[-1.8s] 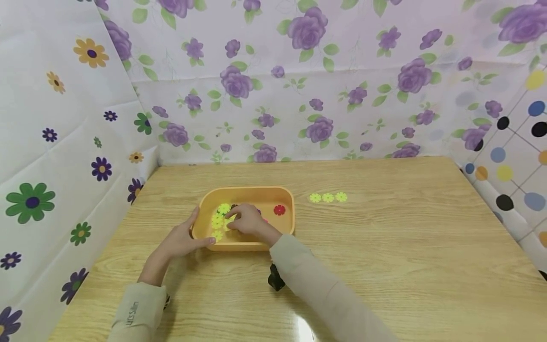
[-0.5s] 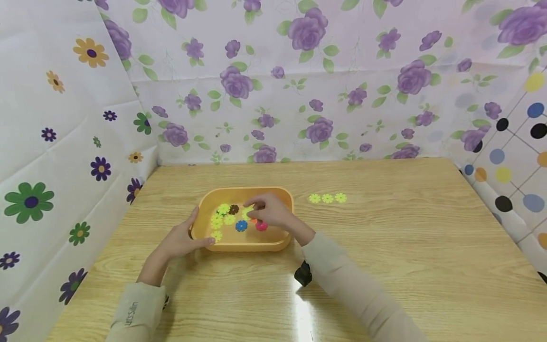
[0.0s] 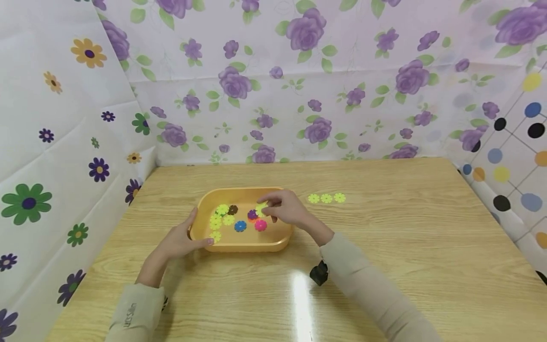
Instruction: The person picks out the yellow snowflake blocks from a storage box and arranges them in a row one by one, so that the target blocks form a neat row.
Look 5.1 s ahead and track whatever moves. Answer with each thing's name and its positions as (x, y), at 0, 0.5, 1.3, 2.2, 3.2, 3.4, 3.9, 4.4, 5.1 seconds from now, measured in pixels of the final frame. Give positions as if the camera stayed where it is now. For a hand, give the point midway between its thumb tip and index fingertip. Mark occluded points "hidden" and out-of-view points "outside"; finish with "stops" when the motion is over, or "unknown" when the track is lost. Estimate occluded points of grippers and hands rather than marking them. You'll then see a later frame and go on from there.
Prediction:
yellow snowflake block: (262, 210) (280, 206) (318, 197) (346, 192) (355, 198) stops
right hand: (257, 206) (275, 203) (313, 193) (340, 188) (349, 193) (349, 194) (345, 189) (318, 190) (286, 195)

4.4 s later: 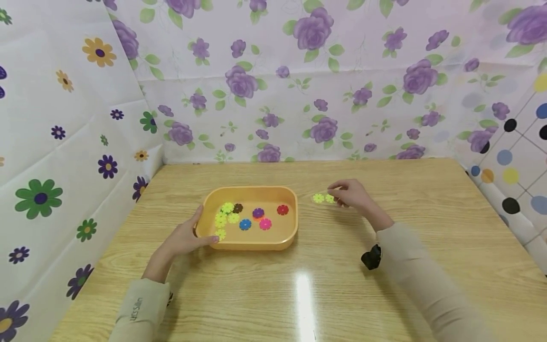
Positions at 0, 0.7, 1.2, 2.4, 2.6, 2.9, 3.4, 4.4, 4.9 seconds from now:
right hand: (323, 190) (291, 194) (264, 201) (225, 221) (221, 224) (217, 227) (220, 231) stops

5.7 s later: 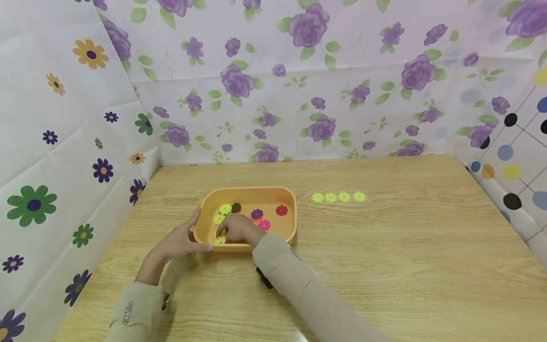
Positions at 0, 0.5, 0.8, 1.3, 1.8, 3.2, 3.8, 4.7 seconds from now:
yellow snowflake block: (220, 235) (218, 233) (219, 232) (226, 230) (237, 224) (288, 203) (315, 200) (366, 190)
right hand: (222, 236) (217, 235) (216, 235) (224, 229) (235, 220) (285, 202) (310, 197) (361, 185)

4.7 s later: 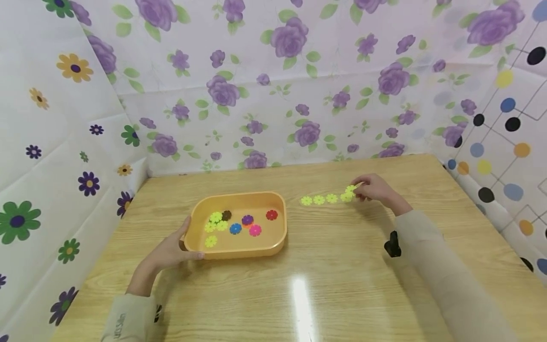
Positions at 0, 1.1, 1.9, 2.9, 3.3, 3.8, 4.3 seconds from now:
right hand: (347, 186) (359, 185) (315, 184) (255, 198) (243, 206) (224, 220) (208, 236)

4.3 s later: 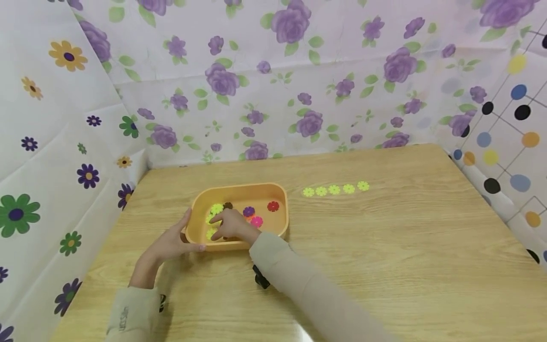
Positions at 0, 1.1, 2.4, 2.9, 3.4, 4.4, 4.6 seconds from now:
yellow snowflake block: (211, 234) (212, 235) (213, 231) (216, 228) (224, 224) (246, 213) (252, 210)
right hand: (210, 228) (210, 234) (213, 230) (213, 228) (221, 223) (243, 212) (249, 210)

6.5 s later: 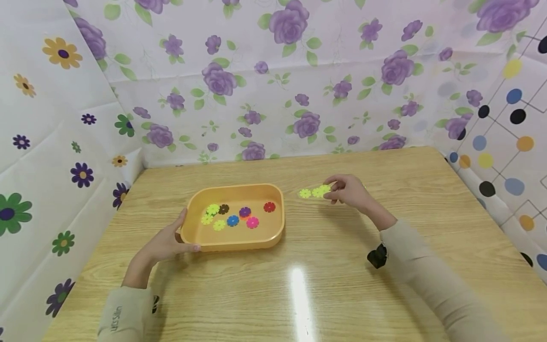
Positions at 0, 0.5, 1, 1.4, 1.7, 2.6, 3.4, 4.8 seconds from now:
yellow snowflake block: (324, 190) (347, 184) (373, 177) (374, 183) (373, 184) stops
right hand: (319, 189) (341, 182) (366, 175) (368, 181) (368, 183) (350, 167) (311, 174) (242, 200)

